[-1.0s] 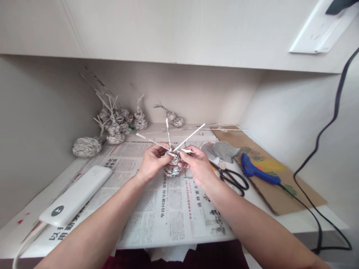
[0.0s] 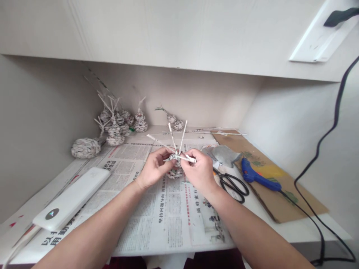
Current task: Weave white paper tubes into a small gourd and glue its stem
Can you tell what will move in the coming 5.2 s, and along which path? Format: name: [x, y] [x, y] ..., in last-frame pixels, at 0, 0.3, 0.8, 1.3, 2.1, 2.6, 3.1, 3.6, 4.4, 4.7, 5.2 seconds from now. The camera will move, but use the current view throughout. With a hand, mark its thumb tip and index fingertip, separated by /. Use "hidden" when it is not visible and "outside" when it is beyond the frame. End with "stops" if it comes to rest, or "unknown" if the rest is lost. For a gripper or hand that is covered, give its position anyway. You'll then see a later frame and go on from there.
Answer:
woven paper gourd: [175, 167] [176, 169] [173, 169] [177, 166] [175, 172] [171, 164] [177, 165] [175, 168] [175, 174] stops

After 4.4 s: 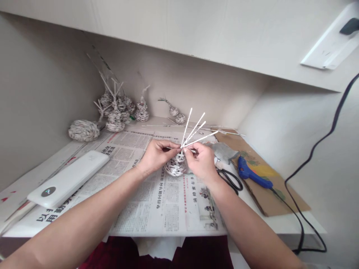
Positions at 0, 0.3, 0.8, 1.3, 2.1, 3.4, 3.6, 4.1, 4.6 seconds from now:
woven paper gourd: [176, 164] [178, 165] [179, 164] [178, 167] [172, 158] [171, 158] [171, 160] [173, 164] [174, 165]
blue hot glue gun: [248, 173] [248, 173] [248, 173] [248, 173] [248, 173] [250, 174] [251, 172] [214, 165] [209, 160]
left hand: [183, 150]/[182, 147] [183, 150]/[182, 146] [183, 151]/[183, 145] [184, 154]/[181, 149] [179, 147]/[176, 144] [176, 143]/[173, 141] [176, 144]/[173, 143] [180, 148]/[177, 146] [180, 148]/[178, 146]
right hand: [185, 148]/[184, 151] [188, 149]/[186, 152] [187, 149]/[186, 152] [186, 152]/[187, 155] [180, 155]/[176, 147] [261, 184]/[258, 173] [258, 182]/[257, 169] [213, 183]/[208, 181] [207, 175]/[203, 168]

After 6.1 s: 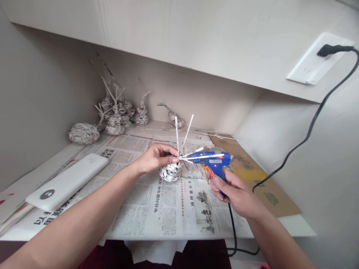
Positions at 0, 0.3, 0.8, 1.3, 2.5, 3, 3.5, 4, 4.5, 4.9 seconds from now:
woven paper gourd: [171, 170] [171, 171] [171, 170] [170, 169] [169, 167] [168, 167] [170, 169] [170, 169] [172, 168] [169, 156]
blue hot glue gun: [214, 161] [215, 161] [216, 162] [216, 165] [226, 163] [235, 173] [246, 176] stops
left hand: [180, 162]/[180, 158] [181, 163]/[181, 159] [181, 165]/[182, 161] [181, 164]/[182, 161] [181, 162]/[182, 159] [178, 154]/[177, 151] [179, 155]/[179, 153] [179, 155]/[177, 149] [181, 155]/[178, 151] [178, 154]/[178, 153]
right hand: [214, 175]/[214, 182] [216, 176]/[218, 182] [218, 179]/[221, 187] [217, 181]/[219, 188] [226, 179]/[224, 184] [242, 181]/[242, 170] [227, 171]/[225, 163] [183, 154]/[182, 155] [184, 156]/[183, 157] [181, 153]/[182, 156]

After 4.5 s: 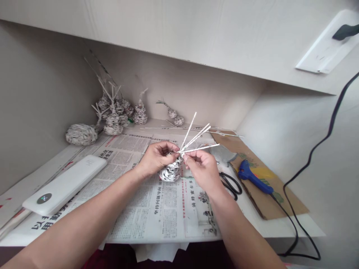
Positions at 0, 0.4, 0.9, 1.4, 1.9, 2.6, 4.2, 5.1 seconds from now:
woven paper gourd: [171, 169] [168, 156] [177, 159] [174, 166] [174, 168] [172, 168] [171, 171] [170, 173]
blue hot glue gun: [251, 177] [251, 177] [251, 177] [251, 177] [251, 177] [251, 177] [214, 172] [209, 168]
left hand: [180, 155]/[178, 151] [177, 154]/[177, 153] [179, 158]/[187, 153] [181, 156]/[179, 150] [183, 158]/[181, 152] [181, 157]/[179, 151] stops
right hand: [183, 156]/[183, 157] [181, 153]/[182, 156] [184, 150]/[185, 150] [183, 153]/[184, 155] [184, 153]/[183, 155] [182, 155]/[181, 153] [210, 185]/[206, 189] [205, 181]/[202, 171]

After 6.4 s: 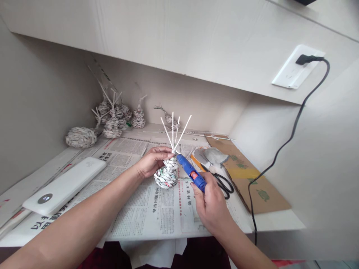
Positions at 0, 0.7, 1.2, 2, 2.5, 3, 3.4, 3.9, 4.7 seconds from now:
woven paper gourd: [167, 173] [166, 172] [166, 170] [166, 169] [167, 170] [167, 169] [167, 168] [167, 158] [171, 166]
blue hot glue gun: [192, 173] [194, 175] [211, 175] [240, 174] [239, 177] stops
right hand: [198, 186]/[196, 178] [198, 188]/[197, 179] [218, 184]/[214, 172] [244, 178]/[245, 172] [198, 166]/[198, 160] [180, 156]/[180, 159] [181, 158]/[179, 159] [179, 156]/[176, 156] [179, 154]/[177, 154]

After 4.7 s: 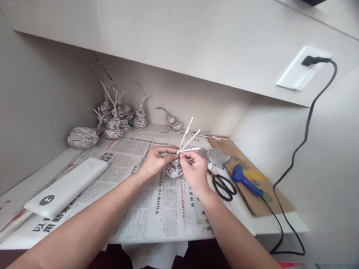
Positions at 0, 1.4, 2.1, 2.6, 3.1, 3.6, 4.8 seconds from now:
woven paper gourd: [174, 167] [174, 170] [176, 166] [173, 169] [175, 178] stops
blue hot glue gun: [243, 179] [243, 179] [243, 179] [244, 179] [215, 180] [212, 175] [219, 177]
left hand: [180, 156]/[179, 152] [179, 156]/[177, 152] [174, 151]/[170, 149] [174, 152]/[172, 149] [179, 158]/[177, 154] stops
right hand: [182, 155]/[180, 155] [181, 158]/[179, 156] [233, 175]/[232, 170] [250, 188]/[249, 175] [210, 188]/[206, 187] [206, 185]/[202, 174] [211, 185]/[207, 170]

